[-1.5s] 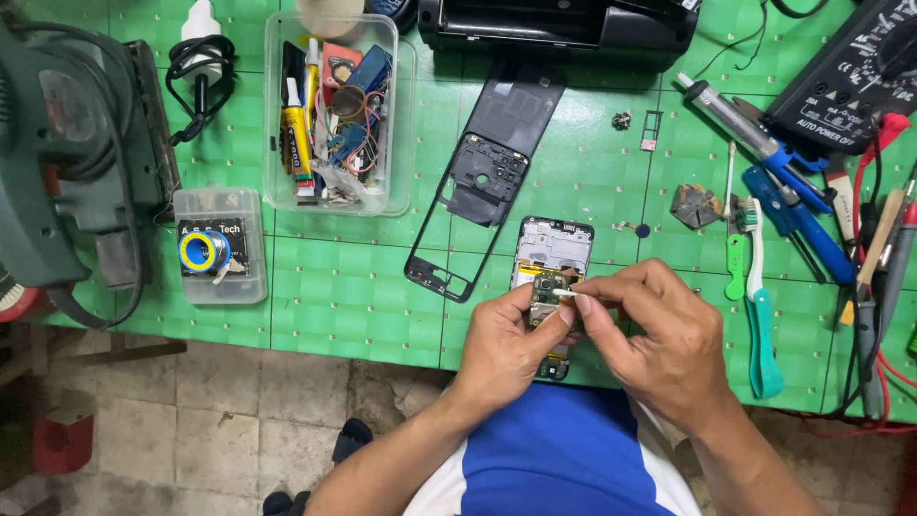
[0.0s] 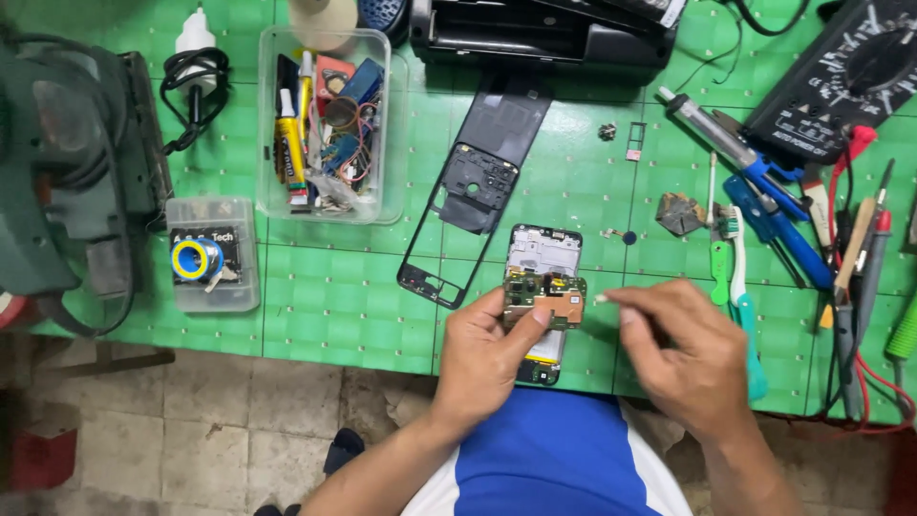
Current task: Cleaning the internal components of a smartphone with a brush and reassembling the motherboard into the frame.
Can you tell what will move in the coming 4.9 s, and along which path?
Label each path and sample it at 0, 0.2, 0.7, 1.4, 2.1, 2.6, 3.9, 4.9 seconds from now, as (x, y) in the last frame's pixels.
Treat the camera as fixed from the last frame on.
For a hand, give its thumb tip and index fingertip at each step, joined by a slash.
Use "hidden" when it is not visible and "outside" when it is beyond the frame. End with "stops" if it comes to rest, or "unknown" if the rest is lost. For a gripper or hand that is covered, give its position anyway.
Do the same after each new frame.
phone motherboard with copper shield: (546, 300) (549, 305) (543, 311) (541, 307) (545, 306) (540, 307) (547, 298) (560, 316)
white cotton swab: (606, 298) (586, 314) (545, 312) (551, 299) (564, 289) (553, 297) hidden (660, 300)
left hand: (548, 311)/(551, 302) (555, 311)/(564, 299) (553, 325)/(540, 345) (561, 315)/(568, 306) (557, 315)/(562, 300) (558, 312)/(562, 305) (549, 308)/(551, 288) (546, 318)/(553, 296)
right hand: (627, 305)/(612, 293) (595, 322)/(591, 307) (551, 314)/(551, 307) (563, 299)/(563, 293) (573, 292)/(576, 284) (559, 297)/(565, 293) (634, 309)/(637, 291) (594, 323)/(589, 312)

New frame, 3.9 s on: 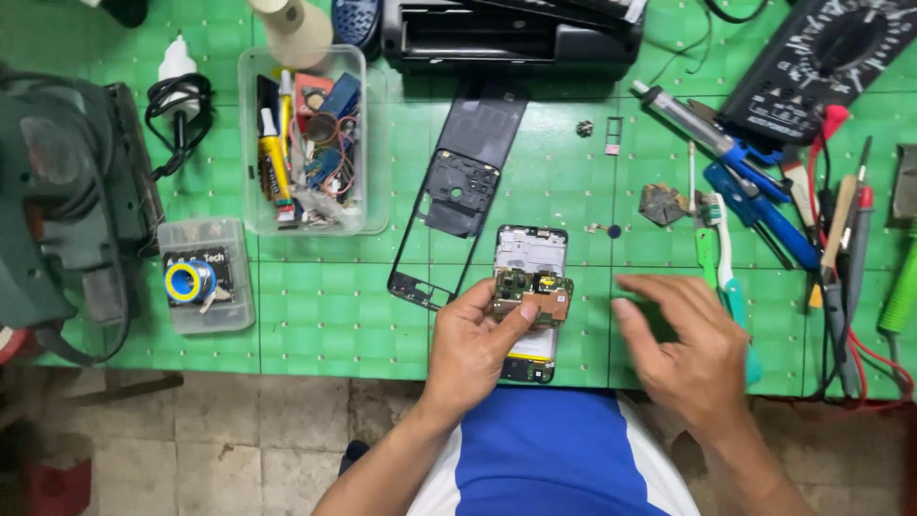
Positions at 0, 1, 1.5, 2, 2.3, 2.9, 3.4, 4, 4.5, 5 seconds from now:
phone motherboard with copper shield: (533, 297) (548, 314) (594, 273) (587, 219) (564, 213) (551, 217) (549, 228) (548, 234) (539, 248) (536, 251)
left hand: (535, 306)/(537, 286) (533, 317)/(540, 295) (480, 302)/(479, 275) (490, 297)/(487, 272) (495, 293)/(492, 273) (494, 293)/(491, 274) (495, 293)/(493, 275) (568, 300)/(544, 244) (549, 318)/(538, 276) (486, 302)/(476, 271)
right hand: (619, 302)/(621, 284) (584, 318)/(579, 308) (626, 280)/(620, 256) (619, 232)/(627, 213) (599, 217)/(603, 213) (585, 217)/(587, 215) (586, 229)/(585, 223) (582, 233)/(583, 225) (574, 241)/(573, 236) (569, 241)/(568, 237)

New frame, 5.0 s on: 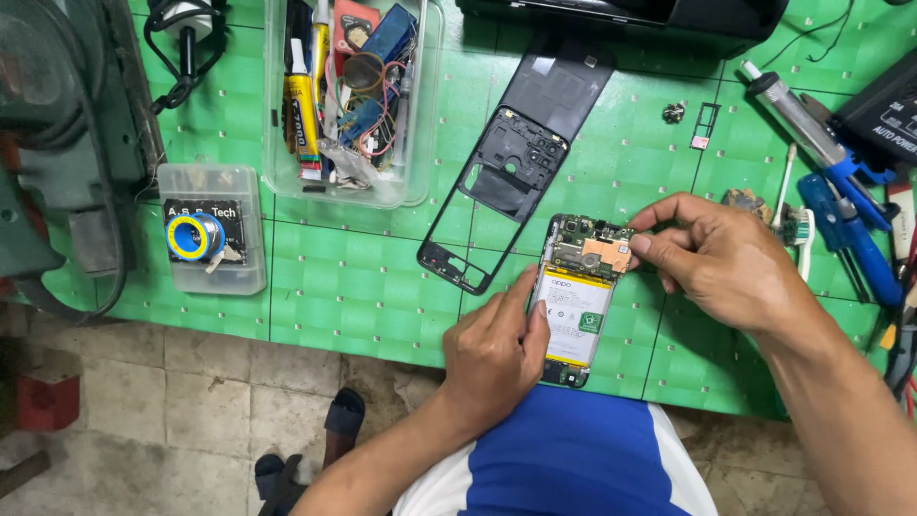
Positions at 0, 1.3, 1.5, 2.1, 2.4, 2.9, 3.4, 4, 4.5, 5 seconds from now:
left hand: (537, 302)/(531, 268) (546, 298)/(537, 262) (545, 299)/(538, 263) (545, 300)/(536, 262) (545, 299)/(536, 262) (545, 298)/(536, 262) (545, 297)/(536, 261) (547, 300)/(542, 260) (552, 298)/(551, 253) (551, 295)/(548, 252)
right hand: (634, 242)/(631, 236) (637, 240)/(641, 236) (634, 243)/(637, 239) (632, 243)/(634, 240) (627, 242)/(632, 244) (628, 242)/(630, 243) (625, 243)/(630, 246) (623, 241)/(625, 248) (615, 241)/(625, 252) (611, 240)/(623, 250)

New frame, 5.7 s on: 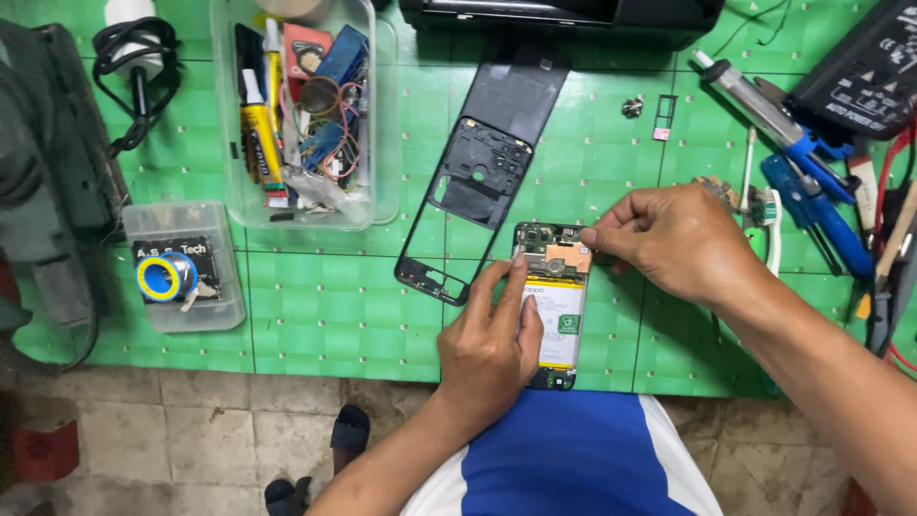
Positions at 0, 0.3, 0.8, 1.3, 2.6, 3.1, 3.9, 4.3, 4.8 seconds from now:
left hand: (525, 297)/(523, 259) (525, 295)/(523, 260) (524, 297)/(525, 260) (524, 297)/(522, 259) (526, 296)/(527, 256) (532, 293)/(523, 255) (518, 294)/(517, 253) (498, 301)/(484, 252) (500, 305)/(493, 250)

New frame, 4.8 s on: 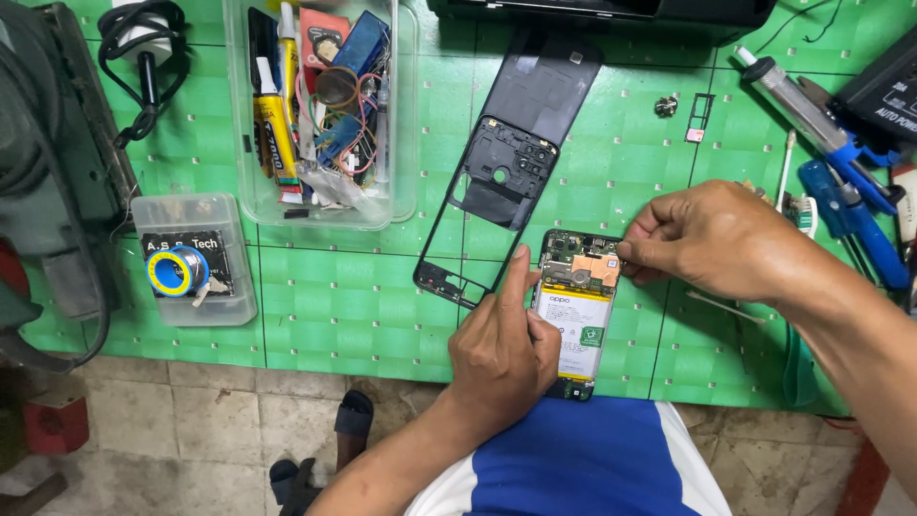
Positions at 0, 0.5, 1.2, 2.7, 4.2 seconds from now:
left hand: (523, 310)/(519, 255) (534, 313)/(553, 265) (544, 306)/(559, 263) stops

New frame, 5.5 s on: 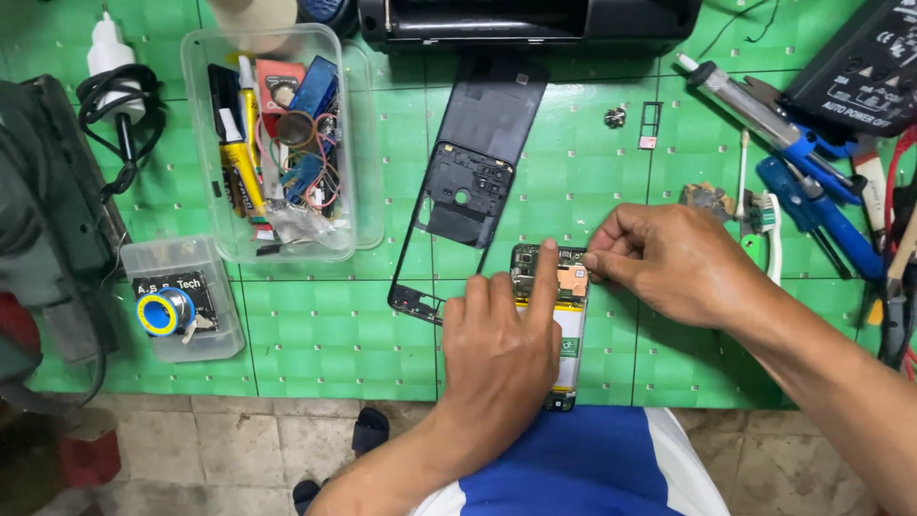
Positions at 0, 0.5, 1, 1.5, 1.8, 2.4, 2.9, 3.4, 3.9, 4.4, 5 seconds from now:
left hand: (535, 310)/(553, 242) (532, 275)/(553, 252) (530, 277)/(550, 253) (496, 283)/(504, 250) (518, 323)/(512, 286) (525, 320)/(522, 281) (528, 318)/(526, 281) (536, 318)/(531, 280) (546, 321)/(546, 279) (539, 321)/(546, 277) (536, 325)/(525, 284)
right hand: (588, 257)/(598, 268) (588, 263)/(596, 261) (587, 263)/(593, 259) (580, 255)/(594, 263) (585, 257)/(597, 269) (579, 260)/(595, 269) (603, 262)/(606, 281) stops

